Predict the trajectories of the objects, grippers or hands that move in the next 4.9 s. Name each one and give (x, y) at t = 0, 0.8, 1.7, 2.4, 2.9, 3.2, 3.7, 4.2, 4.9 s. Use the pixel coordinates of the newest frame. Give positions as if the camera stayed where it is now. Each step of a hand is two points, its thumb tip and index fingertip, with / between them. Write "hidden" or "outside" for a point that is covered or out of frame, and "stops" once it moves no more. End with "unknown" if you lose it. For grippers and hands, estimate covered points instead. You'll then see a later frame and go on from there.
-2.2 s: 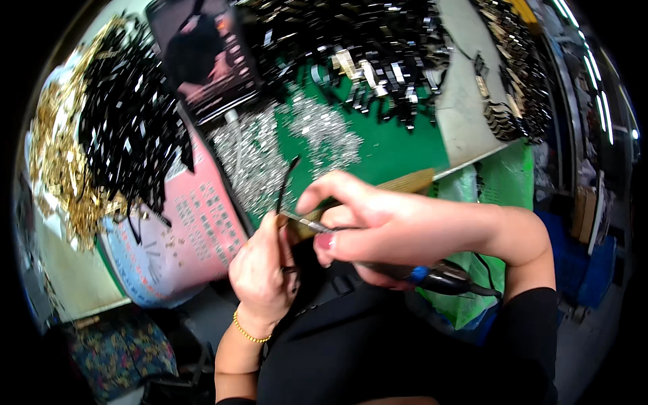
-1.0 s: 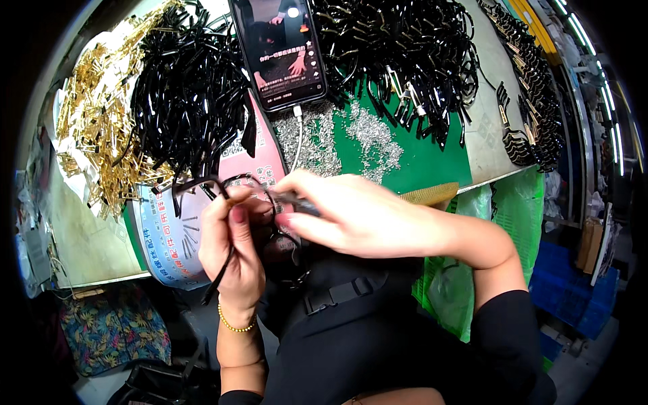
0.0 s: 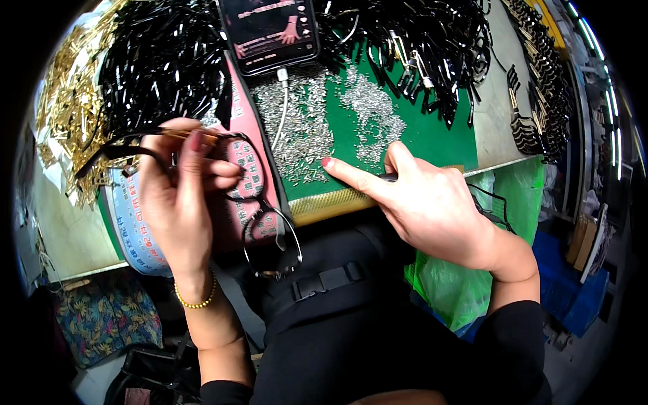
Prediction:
black electric screwdriver: (390, 178) (340, 188) (322, 180) (363, 171) (399, 181) (388, 183) (429, 194) stops
black eyeglass frame: (261, 205) (273, 243) (270, 243) (248, 181) (235, 187) (235, 187) (231, 144) (236, 144) (238, 146)
black and gold temple arm: (137, 135) (210, 150) (195, 156) (145, 80) (144, 93) (144, 93) (118, 88) (115, 89) (120, 85)
black and gold temple arm: (142, 152) (190, 171) (170, 183) (134, 125) (130, 237) (182, 293) (240, 289) (227, 278) (237, 246)
left hand: (195, 144)/(200, 134) (234, 186)/(242, 178) (234, 172)/(242, 165) (181, 111)/(185, 93) (137, 235)/(134, 206) (196, 266)/(187, 264) (262, 233)/(251, 237) (267, 233)/(249, 229) (255, 235)/(246, 221)
right hand: (390, 192)/(340, 167) (350, 205)/(292, 191) (322, 188)/(272, 172) (365, 173)/(336, 151) (397, 197)/(355, 176) (393, 196)/(338, 173) (337, 226)/(280, 204) (344, 217)/(282, 206) (343, 221)/(281, 212)

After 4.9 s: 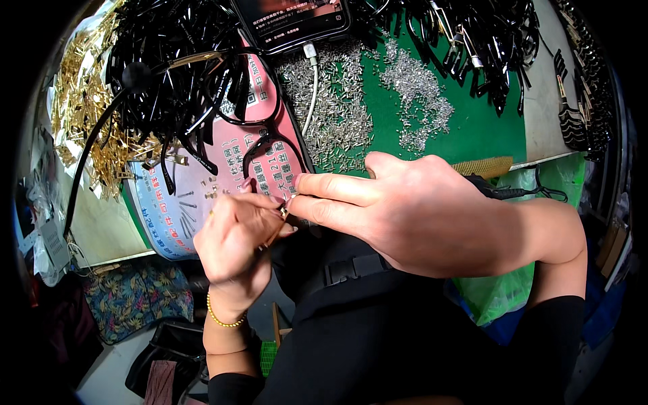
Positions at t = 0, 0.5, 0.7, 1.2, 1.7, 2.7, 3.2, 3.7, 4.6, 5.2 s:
black electric screwdriver: (476, 186) (463, 188) (457, 185) (547, 95) (574, 128) (498, 204) (495, 204) (463, 173) (444, 183) (476, 259)
black eyeglass frame: (267, 128) (273, 127) (263, 126) (166, 185) (100, 245) stops
black and gold temple arm: (132, 79) (129, 86) (129, 104) (97, 174) (83, 236) stops
black and gold temple arm: (261, 248) (268, 288) (261, 279) hidden hidden (87, 206) stops
black and gold temple arm: hidden hidden hidden hidden hidden (438, 208) (430, 203) (365, 150) (349, 132) (380, 149)
left hand: (286, 224)/(274, 213) (288, 226)/(279, 223) (279, 224)/(272, 222) (99, 215)/(101, 204) (108, 190)/(99, 186) (383, 224)/(392, 208) (398, 224)/(406, 209) (353, 207)/(359, 192) (350, 193)/(355, 170) (356, 194)/(357, 160)
right hand: (381, 214)/(313, 204) (350, 215)/(311, 197) (339, 215)/(315, 192) (545, 44)/(547, 37) (562, 61)/(564, 69) (451, 203)/(444, 188) (443, 208)/(437, 191) (459, 185)/(450, 152) (453, 191)/(417, 156) (427, 224)/(398, 173)

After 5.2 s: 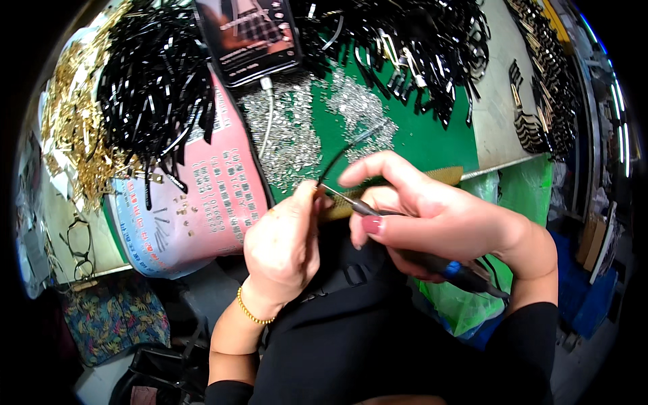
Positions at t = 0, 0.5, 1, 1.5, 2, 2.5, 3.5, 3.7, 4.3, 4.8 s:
black electric screwdriver: (425, 258) (360, 104) (252, 124) (485, 164) (459, 176) (453, 194) (443, 195) (439, 207) (417, 181) (412, 179)
black and gold temple arm: (332, 167) (123, 241) (103, 199) (86, 166) (94, 182) (89, 255) (346, 285) (361, 285) (295, 157) (277, 152)
black and gold temple arm: hidden hidden (213, 129) (465, 157) (456, 160) (446, 163) (393, 202) (397, 208) (290, 216) (276, 211)
left hand: (313, 209)/(312, 177) (139, 228)/(138, 214) (106, 189)/(104, 180) (86, 172)/(81, 159) (104, 202)/(97, 197) (111, 201)/(117, 185) (356, 234)/(361, 217) (363, 233)/(369, 217) (305, 209)/(309, 187) (289, 206)/(299, 186)
right hand: (372, 228)/(347, 186) (243, 118)/(229, 106) (239, 145)/(236, 120) (454, 158)/(462, 155) (431, 158)/(440, 162) (422, 170)/(429, 172) (396, 186)/(407, 185) (387, 208)/(396, 202) (410, 201)/(374, 173) (406, 200)/(371, 174)

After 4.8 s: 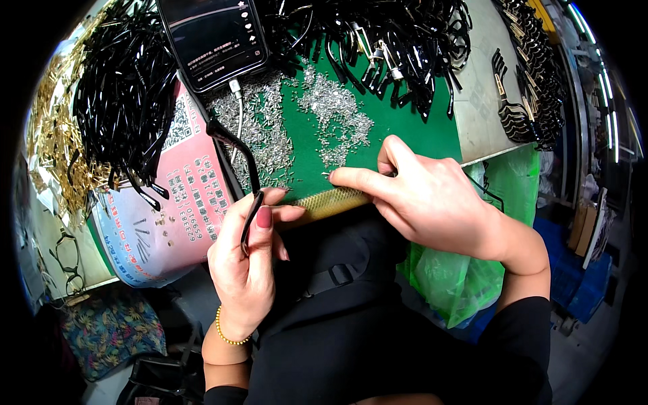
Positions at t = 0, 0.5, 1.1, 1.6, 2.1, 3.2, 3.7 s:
black electric screwdriver: (390, 176) (366, 211) (408, 265) (492, 91) (483, 8) (361, 173) (349, 175)
black and gold temple arm: (248, 157) (258, 143) (305, 216) (109, 199) (109, 213) (122, 214) (147, 182)
black and gold temple arm: (250, 218) (257, 210) (289, 167) (84, 172) (83, 186) (96, 199) (113, 159)
black eyeglass frame: hidden hidden hidden hidden outside (225, 219) (230, 229)
left hand: (263, 211)/(273, 190) (267, 208)/(275, 182) (271, 209)/(269, 182) (116, 194)/(126, 174) (117, 203)/(126, 179) (147, 196)/(153, 169) (169, 169)/(168, 149)
right hand: (385, 198)/(347, 173) (349, 219)/(308, 182) (331, 235)/(314, 194) (469, 13)/(471, 29) outside (363, 192)/(310, 169) (358, 190)/(293, 165)

